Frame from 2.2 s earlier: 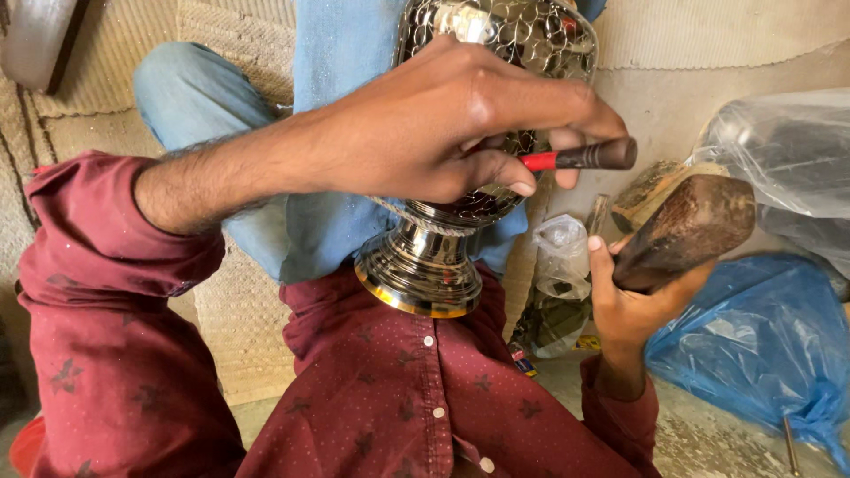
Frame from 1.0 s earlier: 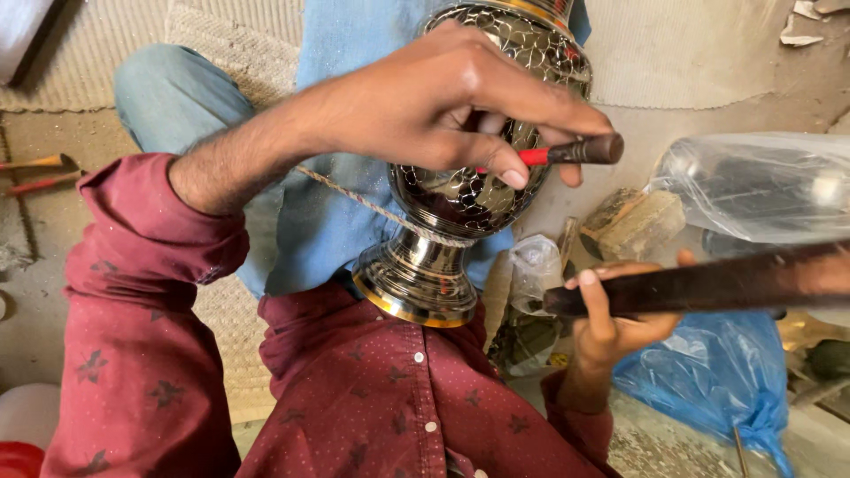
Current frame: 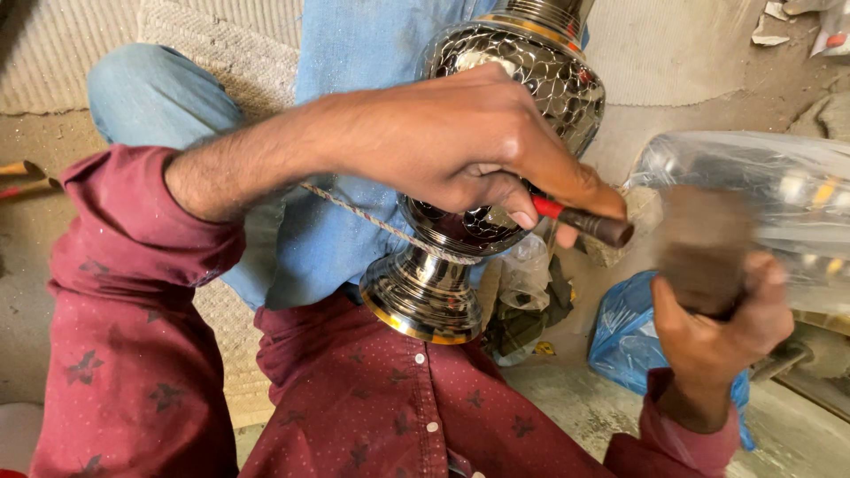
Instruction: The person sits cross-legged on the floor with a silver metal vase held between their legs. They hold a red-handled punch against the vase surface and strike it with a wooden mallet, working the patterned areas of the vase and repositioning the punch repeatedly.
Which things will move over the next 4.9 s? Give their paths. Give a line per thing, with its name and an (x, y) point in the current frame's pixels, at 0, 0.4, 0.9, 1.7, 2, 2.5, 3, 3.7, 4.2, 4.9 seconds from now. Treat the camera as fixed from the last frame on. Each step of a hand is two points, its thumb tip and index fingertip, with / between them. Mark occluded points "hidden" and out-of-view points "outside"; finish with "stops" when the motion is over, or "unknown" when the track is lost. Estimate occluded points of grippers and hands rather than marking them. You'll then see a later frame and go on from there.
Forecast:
red-handled metal punch: (574, 218) (557, 143) (494, 125) (518, 126) (573, 161) (577, 204) (576, 239) (582, 185) (529, 139) (453, 140)
dark wooden mallet: (704, 252) (753, 150) (689, 76) (778, 77) (819, 173) (774, 254) (705, 305) (807, 278) (810, 109) (601, 83)
left hand: (535, 238)/(622, 206) (529, 177)/(578, 106) (500, 163)/(498, 79) (518, 171)/(522, 80) (534, 201)/(591, 124) (540, 238)/(620, 181) (530, 255)/(632, 248) (545, 215)/(610, 156) (513, 177)/(537, 91) (478, 170)/(451, 115)
right hand: (672, 270)/(770, 246) (694, 215)/(742, 190) (728, 156)/(736, 139) (757, 151)/(751, 122) (742, 211)/(764, 197) (686, 257)/(771, 240) (659, 276)/(700, 275) (735, 249)/(771, 252) (778, 181)/(790, 173) (763, 149)/(775, 147)

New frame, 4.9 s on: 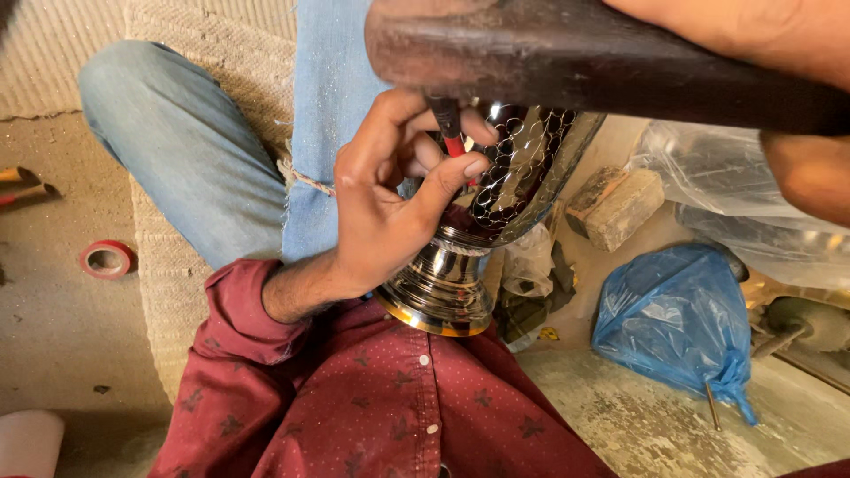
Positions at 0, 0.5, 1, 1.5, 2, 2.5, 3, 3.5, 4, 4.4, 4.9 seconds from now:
red-handled metal punch: (450, 129) (520, 130) (561, 147) (554, 205) (531, 134) (456, 112) (425, 130) (485, 118) (517, 137) (539, 179) (526, 162)
dark wooden mallet: (598, 64) (720, 57) (800, 183) (673, 213) (794, 123) (692, 58) (565, 61) (652, 64) (748, 113) (754, 177) (692, 149)
left hand: (477, 159)/(448, 104) (514, 170)/(523, 84) (530, 186)/(576, 115) (524, 231)/(597, 187) (510, 164)/(540, 98) (476, 144)/(452, 74) (464, 156)/(416, 99) (491, 151)/(481, 76) (496, 171)/(532, 101) (510, 199)/(561, 152) (500, 180)/(552, 135)
right hand: (761, 126)/(773, 124) (766, 140)/(779, 148) (722, 213)/(729, 209) (696, 236)/(721, 214) (727, 191)/(754, 160) (755, 153)/(781, 121) (749, 152)/(781, 122) (741, 162)/(775, 135) (713, 177)/(754, 153) (694, 202)/(737, 188) (697, 208)/(728, 198)

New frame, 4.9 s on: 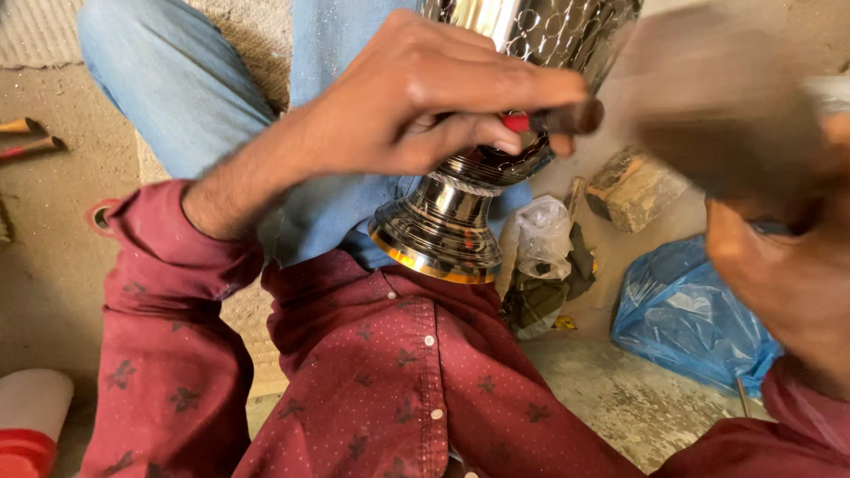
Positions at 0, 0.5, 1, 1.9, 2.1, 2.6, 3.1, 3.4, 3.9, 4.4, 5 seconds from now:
red-handled metal punch: (545, 121) (473, 65) (431, 91) (511, 86) (532, 105) (543, 124) (561, 169) (539, 184) (450, 111) (362, 88) (362, 99)
dark wooden mallet: (728, 119) (801, 51) (587, 53) (768, 85) (787, 111) (720, 135) (740, 228) (648, 217) (583, 89) (383, 8) (477, 48)
left hand: (516, 143)/(574, 87) (488, 100)/(483, 13) (461, 111)/(422, 42) (499, 123)/(523, 54) (508, 143)/(548, 76) (509, 147)/(548, 94) (525, 182)/(595, 150) (508, 189)/(581, 173) (443, 133)/(457, 116) (393, 110)/(375, 89) (388, 112)/(339, 70)
right hand: (730, 185)/(766, 172) (769, 139)/(779, 128) (778, 142)/(786, 127) (763, 153)/(769, 128) (763, 162)/(768, 134) (753, 196)/(771, 181) (705, 211)/(716, 217) (686, 206)/(718, 201) (680, 154)/(678, 80) (645, 116)/outside (660, 126)/outside

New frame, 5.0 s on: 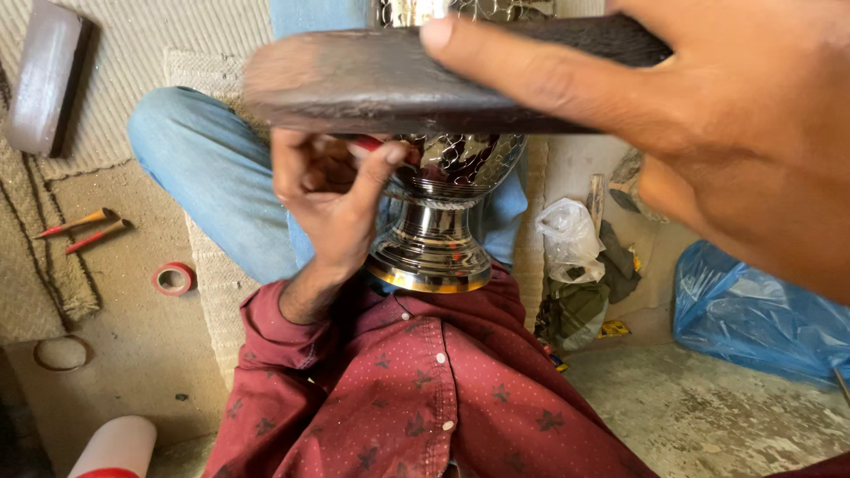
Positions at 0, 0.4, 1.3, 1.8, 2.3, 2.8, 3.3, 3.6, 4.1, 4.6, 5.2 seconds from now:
red-handled metal punch: (368, 142) (421, 133) (506, 184) (523, 168) (514, 186) (500, 166) (427, 157) (392, 153) (401, 150) (412, 146) (417, 161)
dark wooden mallet: (445, 80) (675, 51) (691, 191) (667, 228) (814, 281) (714, 204) (562, 106) (466, 85) (440, 115) (507, 54) (484, 99)
left hand: (394, 149)/(344, 121) (444, 157)/(440, 124) (460, 183)/(525, 159) (480, 176)/(547, 154) (478, 191)/(539, 178) (466, 168)/(506, 146) (452, 151)/(460, 132) (433, 143)/(426, 134) (418, 160)/(392, 145) (437, 160)/(409, 119) (437, 165)/(387, 135)
right hand: (645, 112)/(473, 30) (729, 116)/(669, 39) (675, 206)/(719, 160) (654, 211)/(741, 216) (716, 207)/(756, 203) (694, 178)/(716, 166) (716, 141)/(655, 57) (657, 107)/(553, 36) (620, 92)/(483, 36) (668, 70)/(558, 3) (633, 109)/(513, 30)

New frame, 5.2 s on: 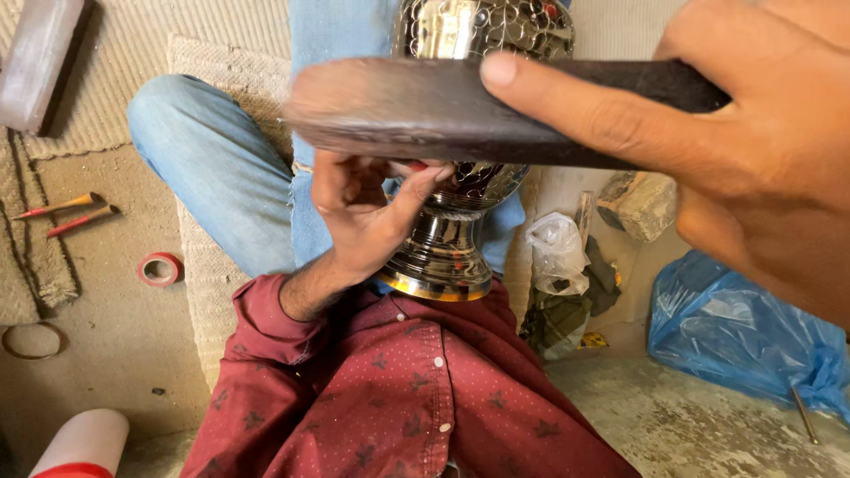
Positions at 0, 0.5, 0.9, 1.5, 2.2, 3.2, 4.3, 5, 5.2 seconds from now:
red-handled metal punch: (416, 166) (441, 167) (465, 168) (507, 209) (429, 120) hidden (453, 157) (456, 169) (444, 164)
dark wooden mallet: (491, 113) (515, 124) (584, 136) (586, 232) (625, 173) (577, 154) (768, 100) (572, 120) (594, 160)
left hand: (434, 171)/(388, 138) (436, 173)/(404, 146) (472, 178)/(487, 142) (483, 209)/(550, 201) (455, 152)/(435, 98) (459, 181)/(466, 163) (455, 177)/(471, 144) (445, 179)/(455, 172) (430, 184)/(432, 181)
right hand: (630, 134)/(527, 50) (703, 136)/(582, 78) (700, 186)/(671, 104) (627, 241)/(665, 230) (627, 192)/(688, 171) (714, 204)/(659, 140) (676, 181)/(688, 147) (707, 181)/(665, 107) (694, 192)/(666, 129)

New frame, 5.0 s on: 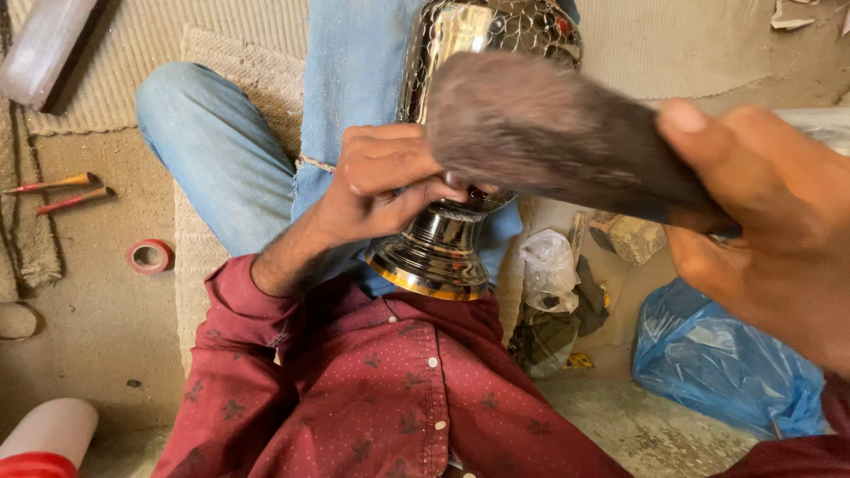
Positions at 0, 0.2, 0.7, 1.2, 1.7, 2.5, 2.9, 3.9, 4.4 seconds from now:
red-handled metal punch: (456, 179) (444, 173) (416, 156) hidden hidden (465, 177) (512, 209) (512, 182) (391, 158)
dark wooden mallet: (571, 139) (590, 179) (554, 138) (482, 148) (493, 150) (605, 158) (717, 258) (661, 282) (556, 119)
left hand: (445, 188)/(455, 181) (429, 193)/(431, 189) (435, 170)/(408, 119) (409, 197)/(347, 165) (407, 206)/(326, 162) (463, 195)/(474, 154) (457, 201)/(529, 185) (484, 192)/(533, 178) (410, 172)/(403, 127)
right hand: (697, 208)/(661, 132) (684, 217)/(662, 151) (689, 186)/(636, 131) (685, 191)/(563, 141) (663, 201)/(521, 146) (677, 228)/(656, 159) (632, 252)/(695, 232) (583, 246)/(655, 244) (616, 203)/(653, 153)

